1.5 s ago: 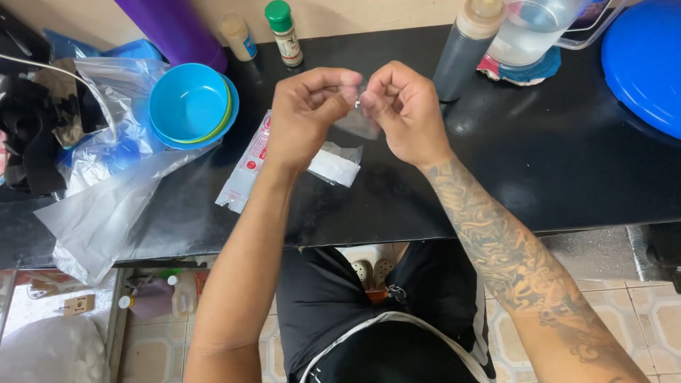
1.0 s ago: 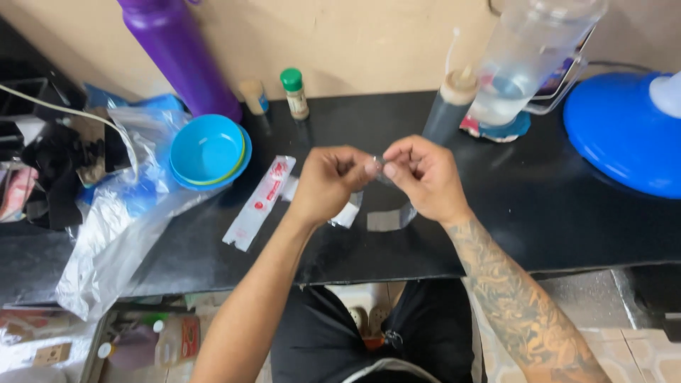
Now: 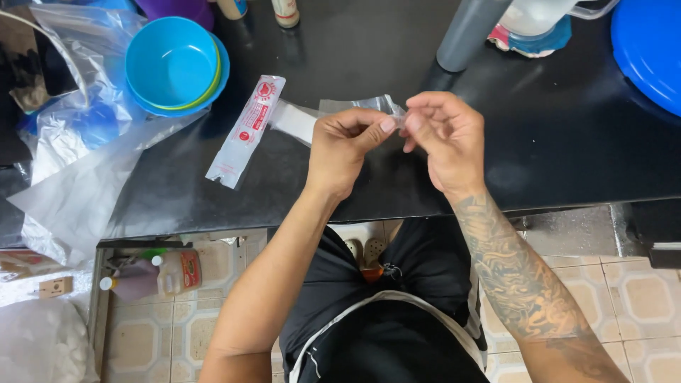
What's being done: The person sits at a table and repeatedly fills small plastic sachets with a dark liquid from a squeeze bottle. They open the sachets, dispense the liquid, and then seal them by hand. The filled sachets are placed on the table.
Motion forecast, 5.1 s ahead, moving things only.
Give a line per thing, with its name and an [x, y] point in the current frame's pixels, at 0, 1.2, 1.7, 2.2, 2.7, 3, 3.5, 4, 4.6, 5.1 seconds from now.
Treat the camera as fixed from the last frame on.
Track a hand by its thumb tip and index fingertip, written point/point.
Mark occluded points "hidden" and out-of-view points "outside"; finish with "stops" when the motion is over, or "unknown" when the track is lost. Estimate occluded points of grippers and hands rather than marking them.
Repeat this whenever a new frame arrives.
squeeze bottle of dark liquid: [469, 29] [399, 62] [409, 63] [402, 75] stops
clear plastic sachet: [385, 110] outside outside [428, 2] [420, 2] outside [409, 3] [411, 5] outside outside
left hand: [399, 117]/[396, 116] outside [416, 6]/[418, 3] [413, 16]/[421, 11] [412, 17]/[415, 4] [429, 12]/[422, 2] [426, 17]/[420, 2] [413, 19]/outside [426, 14]/outside [436, 9]/outside
right hand: [406, 115]/[408, 104] [380, 85]/[415, 34] [383, 80]/[416, 37] outside [416, 4]/[417, 4] [433, 1]/outside [417, 5]/outside [415, 3]/[421, 2] [422, 2]/outside [421, 13]/[423, 14]

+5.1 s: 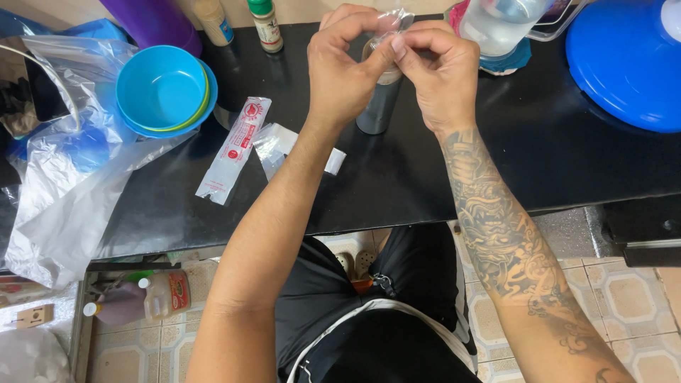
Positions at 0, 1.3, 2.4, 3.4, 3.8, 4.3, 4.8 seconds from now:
squeeze bottle of dark liquid: [380, 96] [388, 86] [385, 89] [377, 18] outside outside outside
clear plastic sachet: [392, 23] [391, 25] [380, 32] [296, 76] [297, 83] [300, 90] [301, 90]
left hand: [405, 39]/[396, 28] [406, 39]/[385, 53] [385, 53]/[379, 51] [318, 60]/[314, 46] [312, 63]/[308, 44] [312, 68]/[310, 49] [314, 69]/[315, 49]
right hand: [393, 42]/[395, 43] [364, 113]/[389, 75] [362, 115]/[388, 65] unknown

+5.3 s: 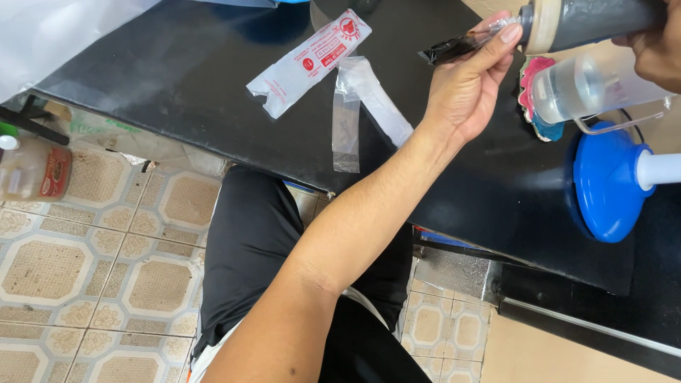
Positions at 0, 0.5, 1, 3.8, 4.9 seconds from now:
squeeze bottle of dark liquid: [588, 20] [588, 25] [584, 31] [455, 36] [455, 36]
clear plastic sachet: [458, 47] [460, 46] [463, 46] [564, 123] [574, 129]
left hand: [511, 35]/[507, 14] [512, 36]/[508, 16] [512, 39]/[510, 19] [605, 124]/[559, 149] [640, 87]/[622, 123]
right hand: [619, 41]/outside [621, 47]/[629, 10] [613, 50]/[630, 11] outside/[654, 81] [520, 142]/[565, 132]

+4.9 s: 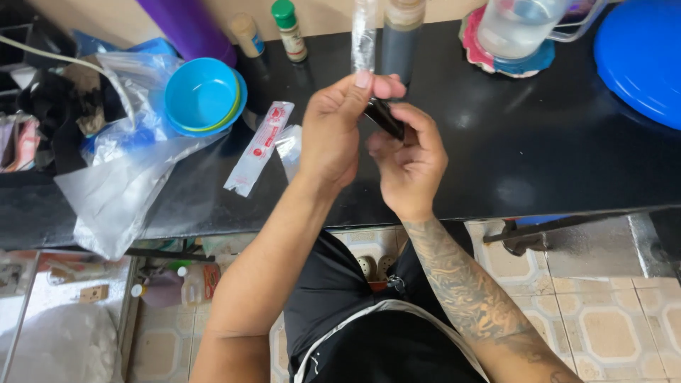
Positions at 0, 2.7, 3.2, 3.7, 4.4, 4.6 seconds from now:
clear plastic sachet: [381, 113] hidden [365, 299] [373, 266] [360, 272] [357, 275]
left hand: [366, 72]/[393, 93] [374, 347]/[380, 330] [355, 360]/[342, 360] [355, 268]/[358, 277] [369, 287]/[375, 271] [372, 292]/[372, 285]
right hand: [371, 138]/[396, 111] [379, 302]/[384, 306] [366, 275]/[379, 280] [366, 302]/[370, 310] [378, 280]/[374, 277] [373, 289]/[372, 285]

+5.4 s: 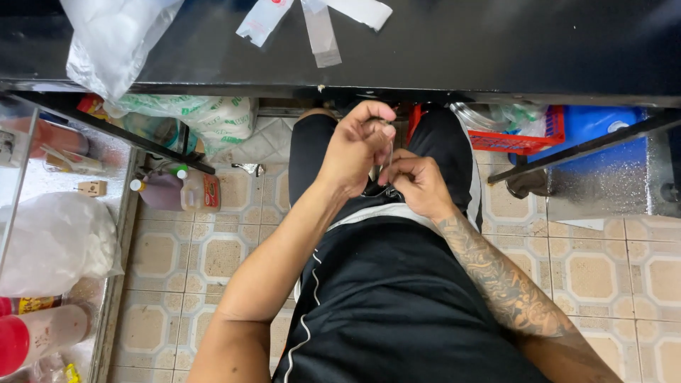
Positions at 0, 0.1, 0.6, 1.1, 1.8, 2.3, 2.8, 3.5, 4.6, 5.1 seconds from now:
clear plastic sachet: [381, 160] [385, 159] [379, 146] [328, 108] [211, 27] stops
clear plastic sachet: hidden hidden hidden hidden outside outside outside [399, 149] hidden hidden
white packet with red print: [264, 18] [264, 18] [264, 18] [264, 18] [264, 18] outside outside stops
left hand: [394, 130]/[393, 115] [398, 121]/[398, 108] [383, 96]/[386, 88] [291, 51]/[292, 24] [206, 56]/[204, 39] [323, 7]/outside [325, 15]/outside [353, 100]/[353, 111] outside outside
right hand: [392, 179]/[379, 184] [394, 177]/[381, 183] [381, 171]/[374, 186] [324, 143]/[317, 147] outside outside [337, 5]/outside [384, 121]/[381, 126] unknown

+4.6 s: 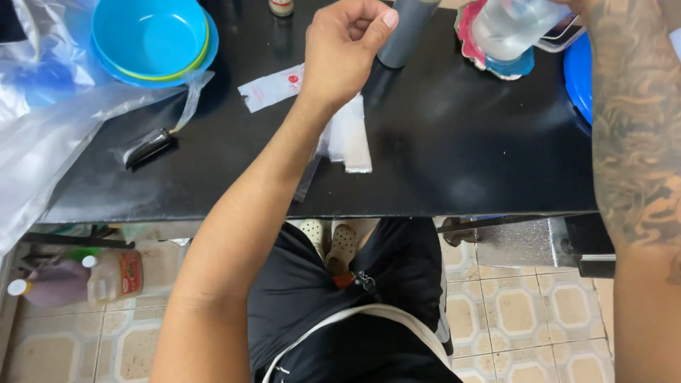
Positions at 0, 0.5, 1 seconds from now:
left hand: [392, 16]/[391, 31] outside outside

